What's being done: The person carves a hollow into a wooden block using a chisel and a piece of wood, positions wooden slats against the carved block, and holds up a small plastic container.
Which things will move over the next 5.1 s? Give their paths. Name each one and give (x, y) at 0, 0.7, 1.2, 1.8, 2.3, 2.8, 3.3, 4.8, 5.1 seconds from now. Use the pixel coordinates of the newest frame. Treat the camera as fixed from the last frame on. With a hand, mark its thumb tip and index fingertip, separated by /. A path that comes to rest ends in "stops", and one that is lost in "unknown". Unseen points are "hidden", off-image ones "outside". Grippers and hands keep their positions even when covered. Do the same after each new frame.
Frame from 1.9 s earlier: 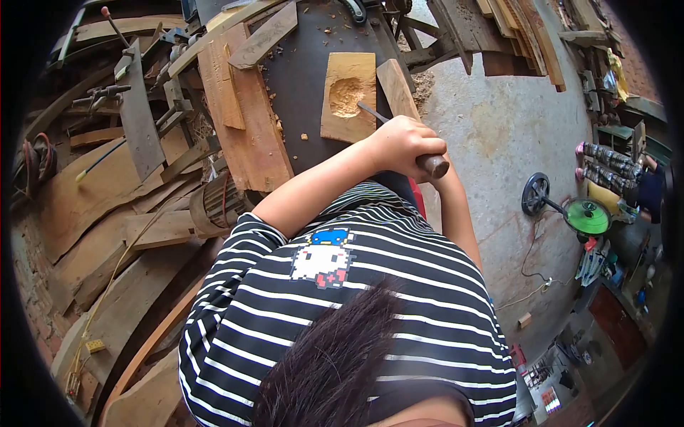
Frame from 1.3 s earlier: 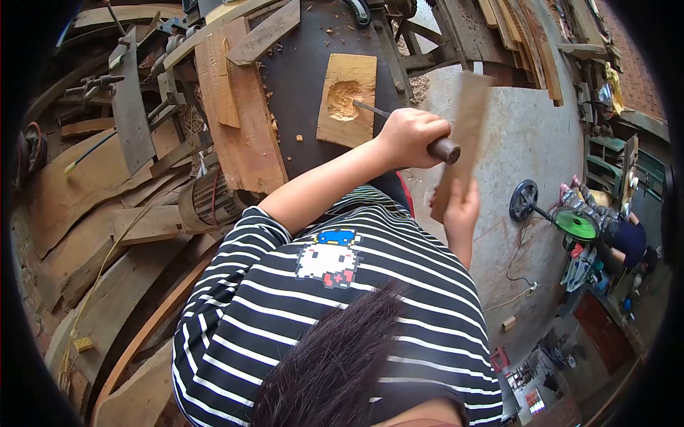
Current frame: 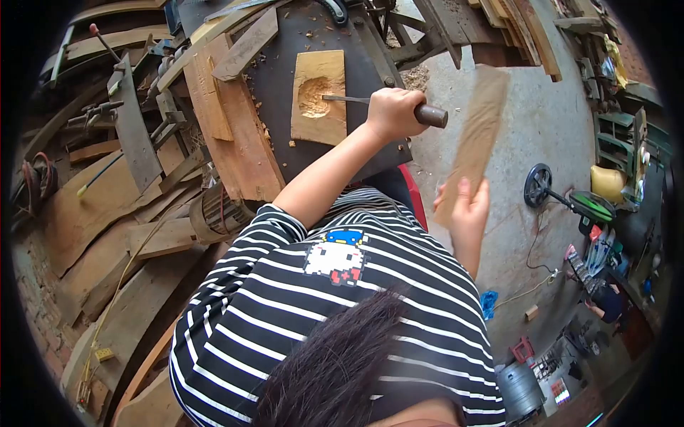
chisel with dark wooden handle: (425, 113) (375, 96) (316, 71) (328, 78) (330, 73) (324, 72) (326, 67) (316, 80) (316, 81)
wooden block with carved hollow: (318, 97) (318, 97) (328, 95) (321, 97) (323, 95) (326, 95) (334, 91) (334, 102) (337, 102)
flat wooden slat mallet: (471, 146) (497, 178) (477, 171) (434, 162) (421, 161) (407, 152) (394, 153) (392, 148) (391, 145)
left hand: (425, 115)/(421, 107) (380, 110)/(369, 99) (323, 86)/(309, 77) (327, 92)/(317, 70) (327, 89)/(311, 62) (343, 89)/(310, 70) (336, 82)/(313, 64) (323, 99)/(312, 81) (329, 93)/(310, 79)
right hand: (462, 178)/(461, 176) (484, 202)/(478, 198) (466, 196)/(462, 195) (428, 190)/(431, 189) (415, 190)/(419, 192) (406, 183)/(411, 182) (400, 184)/(408, 182) stops

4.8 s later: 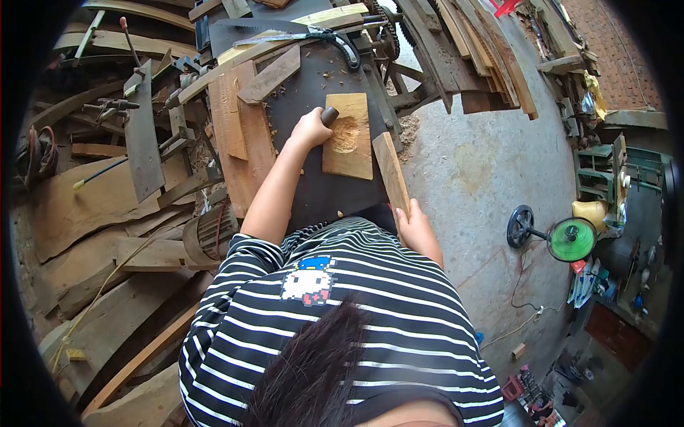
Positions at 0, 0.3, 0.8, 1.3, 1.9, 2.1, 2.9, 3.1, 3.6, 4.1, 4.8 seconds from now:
chisel with dark wooden handle: (328, 116) (328, 117) (330, 118) (326, 115) (328, 116) (326, 115) (327, 115) (328, 115) (329, 118) (380, 125) (424, 194)
flat wooden slat mallet: (392, 179) (391, 177) (392, 177) (391, 176) (391, 176) (390, 176) (391, 176) (390, 176) (391, 177) (394, 179) (445, 184)
left hand: (333, 134)/(324, 117) (339, 129)/(323, 115) (338, 128)/(322, 116) (341, 132)/(322, 114) (345, 131)/(321, 117) (340, 134)/(322, 114) (339, 136)/(322, 115) (344, 142)/(323, 115) (341, 131)/(322, 117) (395, 134)/(386, 118) (425, 201)/(425, 188)

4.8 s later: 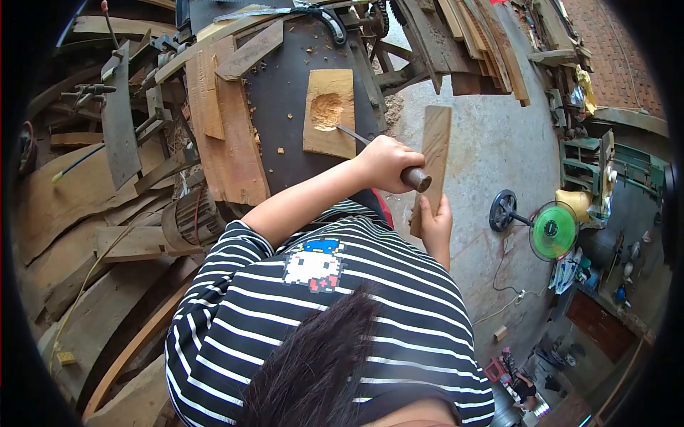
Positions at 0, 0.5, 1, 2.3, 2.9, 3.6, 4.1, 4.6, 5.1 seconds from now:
chisel with dark wooden handle: (411, 176) (413, 182) (416, 177) (413, 148) (405, 123) (391, 117) (381, 122) (380, 118) (377, 111)
flat wooden slat mallet: (433, 165) (479, 214) (440, 201) (476, 198) (422, 160) (494, 136) (415, 147) (418, 147) (444, 130)
left hand: (412, 183)/(413, 170) (409, 188)/(410, 176) (413, 181)/(416, 170) (411, 150)/(412, 140) (407, 126)/(406, 117) (393, 121)/(390, 110) (383, 127)/(378, 117) (379, 121)/(375, 111) (380, 114)/(372, 106)
right hand: (421, 198)/(424, 196) (434, 235)/(447, 222) (433, 234)/(434, 232) (463, 206)/(459, 205) (433, 184)/(433, 185) (487, 156)/(484, 151) (422, 176)/(422, 171) (421, 168)/(419, 167) (439, 158)/(439, 152)

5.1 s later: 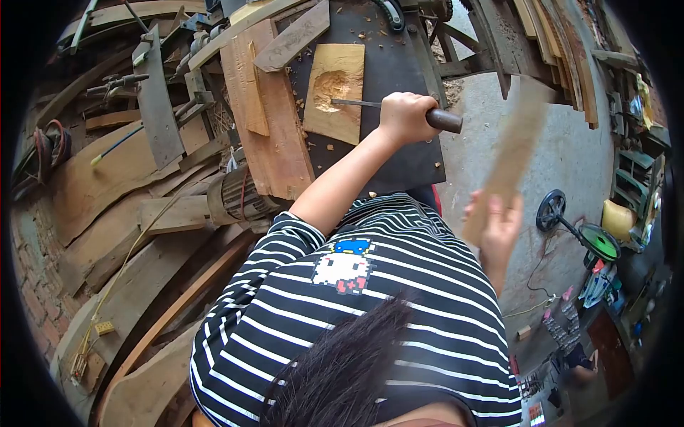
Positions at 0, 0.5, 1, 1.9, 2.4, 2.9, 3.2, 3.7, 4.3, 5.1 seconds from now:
chisel with dark wooden handle: (437, 118) (435, 115) (355, 55) (333, 90) (341, 95) (366, 99) (361, 94) (338, 55) (338, 73) (359, 129)
wooden block with carved hollow: (335, 93) (335, 93) (335, 93) (361, 99) (370, 100) (374, 103) (372, 101) (370, 97) (377, 117) (376, 98)
flat wooden slat mallet: (508, 161) (527, 170) (505, 185) (499, 192) (496, 195) (493, 195) (492, 195) (477, 190) (433, 201) (420, 181)
left hand: (440, 122)/(432, 112) (432, 118)/(428, 110) (383, 76)/(368, 75) (348, 109)/(332, 103) (353, 110)/(337, 98) (361, 114)/(357, 98) (363, 109)/(353, 94) (351, 75)/(332, 55) (351, 98)/(327, 84) (353, 141)/(348, 122)
right hand: (496, 194)/(497, 184) (509, 190)/(509, 184) (495, 202)/(492, 198) unknown

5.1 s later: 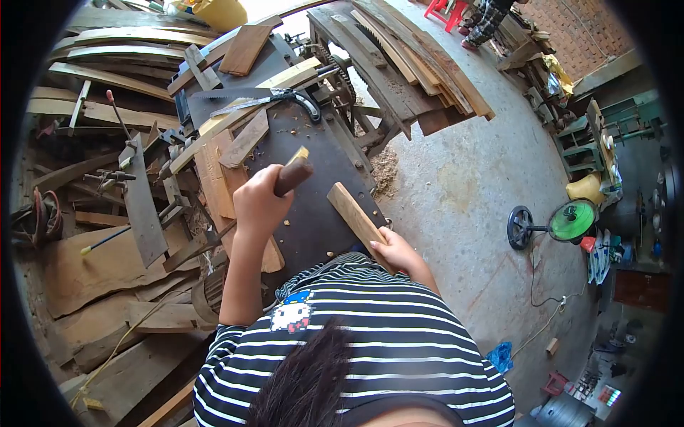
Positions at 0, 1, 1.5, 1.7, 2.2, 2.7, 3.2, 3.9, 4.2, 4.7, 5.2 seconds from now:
chisel with dark wooden handle: (291, 177) (171, 242) (173, 292) (184, 294) (194, 289) (199, 285) (197, 287) (209, 281) (204, 286) stops
wooden block with carved hollow: (298, 157) (206, 198) (196, 266) (207, 273) (217, 275) (218, 275) (218, 277) (217, 268) (219, 272) stops
flat wooden slat mallet: (360, 224) (363, 175) (296, 173) (281, 177) (272, 192) (284, 217) (317, 243) (306, 175) stops
left hand: (289, 187)/(283, 174) (195, 227)/(178, 230) (190, 281)/(177, 287) (199, 287)/(186, 291) (208, 286)/(195, 289) (215, 284)/(201, 285) (215, 285)/(199, 284) (223, 281)/(204, 279) (220, 284)/(200, 285) stops
right hand: (372, 243)/(374, 240) (375, 203)/(378, 197) (327, 191)/(325, 181) (314, 192)/(311, 184) (308, 204)/(305, 197) (325, 230)/(321, 225) (353, 231)/(347, 225) (288, 186)/(277, 176) (267, 204)/(252, 182) (318, 271)/(309, 278) (296, 282)/(289, 269)

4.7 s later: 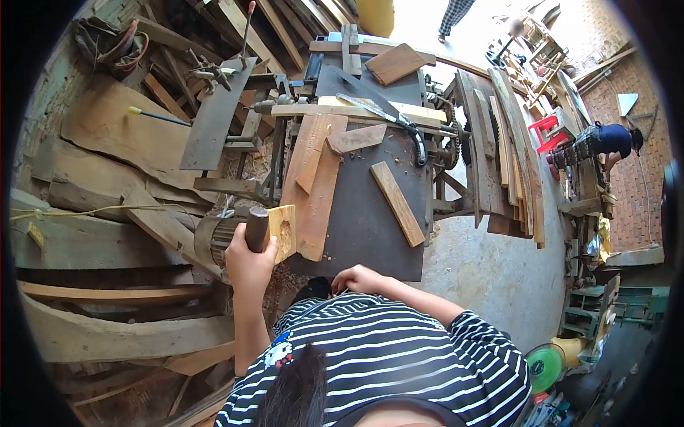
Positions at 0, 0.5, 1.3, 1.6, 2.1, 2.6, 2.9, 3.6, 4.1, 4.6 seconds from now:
chisel with dark wooden handle: (256, 232) (262, 234) (295, 198) (333, 183) (359, 198) (386, 196) (390, 208) (397, 203) (400, 206) (403, 209)
wooden block with carved hollow: (281, 232) (284, 233) (342, 208) (381, 200) (392, 210) (393, 211) (396, 210) (393, 212) (394, 215) (397, 217)
flat wooden slat mallet: (397, 204) (397, 204) (406, 234) (418, 264) (424, 271) (424, 270) stops
left hand: (273, 238)/(256, 232) (276, 241)/(259, 233) (323, 210)/(304, 206) (356, 197)/(344, 192) (363, 206)/(355, 199) (386, 209)/(379, 197) (392, 224)/(386, 213) (391, 213)/(391, 200) (394, 218)/(394, 205) (398, 219)/(401, 205)
right hand: (349, 283)/(336, 285) (324, 280)/(323, 266) (406, 269)/(424, 249) (422, 292)/(425, 280) (417, 299)/(426, 288) (415, 299)/(423, 289) stops

